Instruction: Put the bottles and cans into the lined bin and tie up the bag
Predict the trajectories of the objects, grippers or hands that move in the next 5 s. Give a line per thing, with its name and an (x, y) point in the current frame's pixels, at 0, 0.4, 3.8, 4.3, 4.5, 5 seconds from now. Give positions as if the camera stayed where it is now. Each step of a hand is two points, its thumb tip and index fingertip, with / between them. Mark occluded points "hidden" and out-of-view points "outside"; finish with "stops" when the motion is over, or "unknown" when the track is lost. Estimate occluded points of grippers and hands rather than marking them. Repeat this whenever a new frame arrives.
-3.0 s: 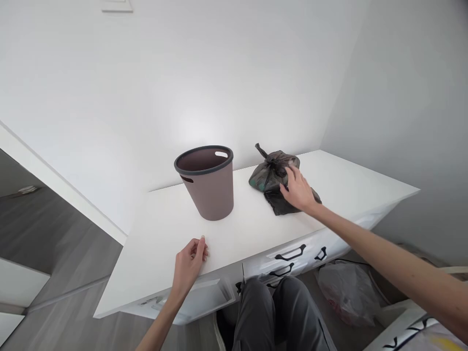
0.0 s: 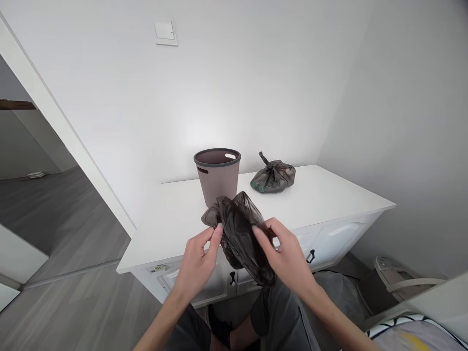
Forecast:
black translucent bin liner: (241, 235) (236, 241) (204, 175) (223, 176) (220, 178) (224, 180)
left hand: (220, 228)/(207, 249) (186, 224)/(185, 223) (160, 118)/(154, 137) (209, 173)/(217, 169) (212, 159)/(208, 150) (196, 177)/(194, 169)
right hand: (255, 232)/(263, 238) (274, 216)/(280, 238) unknown

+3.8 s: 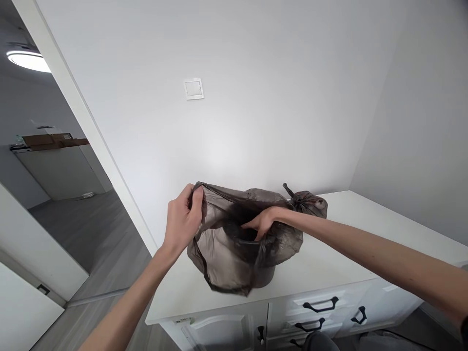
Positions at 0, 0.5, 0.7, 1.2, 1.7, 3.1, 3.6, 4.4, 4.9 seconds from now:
mauve plastic waste bin: (261, 243) (261, 243) (261, 243) (261, 243) (261, 243) (355, 228) (357, 226) stops
black translucent bin liner: (241, 240) (256, 230) (251, 226) (254, 228) (254, 242) (353, 233) (357, 231) stops
left hand: (201, 188)/(196, 207) (246, 235)/(253, 227) (245, 210)/(238, 195) (231, 233)/(228, 221) (243, 292)/(250, 285) (237, 274)/(237, 257) (224, 279)/(224, 261) (223, 275)/(221, 258) (222, 274)/(221, 257)

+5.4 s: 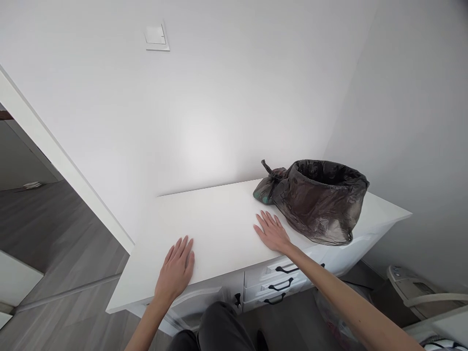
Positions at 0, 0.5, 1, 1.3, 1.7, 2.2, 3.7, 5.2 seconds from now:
dark translucent rubbish bag: (270, 187) (270, 187) (270, 187) (270, 187) (270, 187) (270, 187) (270, 187) (239, 225)

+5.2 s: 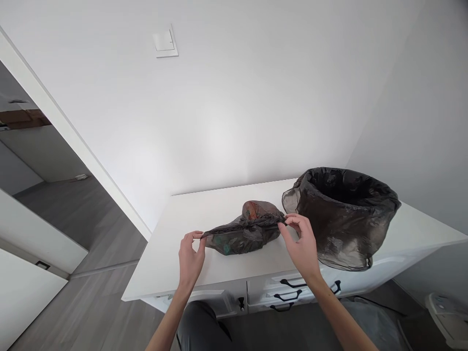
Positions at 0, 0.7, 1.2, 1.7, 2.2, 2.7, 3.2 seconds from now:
dark translucent rubbish bag: (244, 231) (250, 230) (254, 234) (250, 242) (248, 237) (240, 231) (234, 234)
left hand: (204, 237)/(204, 238) (210, 213)/(211, 214) (238, 245)/(241, 236) (233, 245)/(235, 242) (221, 242)/(219, 240) (203, 233)/(194, 238) (206, 225)/(200, 225)
right hand: (282, 224)/(285, 227) (306, 216)/(302, 217) (263, 262)/(246, 248) (276, 256)/(263, 249) (273, 248)/(272, 227) (268, 243)/(266, 224) (266, 244)/(265, 225)

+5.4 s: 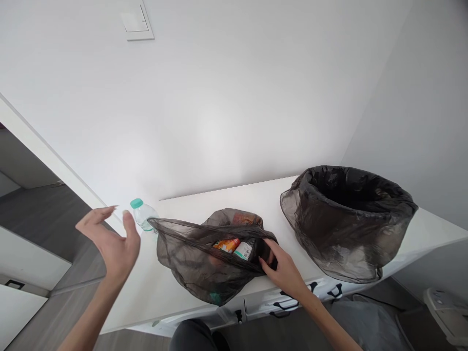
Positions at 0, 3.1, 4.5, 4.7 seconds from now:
dark translucent rubbish bag: (218, 255) (220, 270) hidden (218, 274)
orange soda can: (225, 249) (225, 249) (114, 287) (118, 286)

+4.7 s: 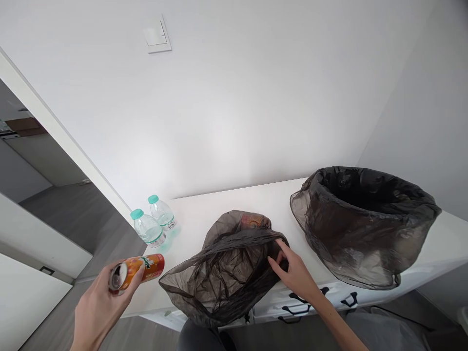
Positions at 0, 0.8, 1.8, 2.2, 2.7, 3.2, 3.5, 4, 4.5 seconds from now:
dark translucent rubbish bag: (227, 268) (227, 266) (253, 235) (258, 240) (247, 253) stops
orange soda can: (137, 271) (147, 258) stops
orange soda can: (253, 221) (253, 221) (265, 214) (264, 217) (188, 211) (185, 236) (178, 236) stops
right hand: (270, 257)/(271, 237) (271, 256)/(271, 237) (282, 241)/(289, 222) (281, 241)/(286, 222) (278, 245)/(283, 226) (277, 247)/(282, 228) stops

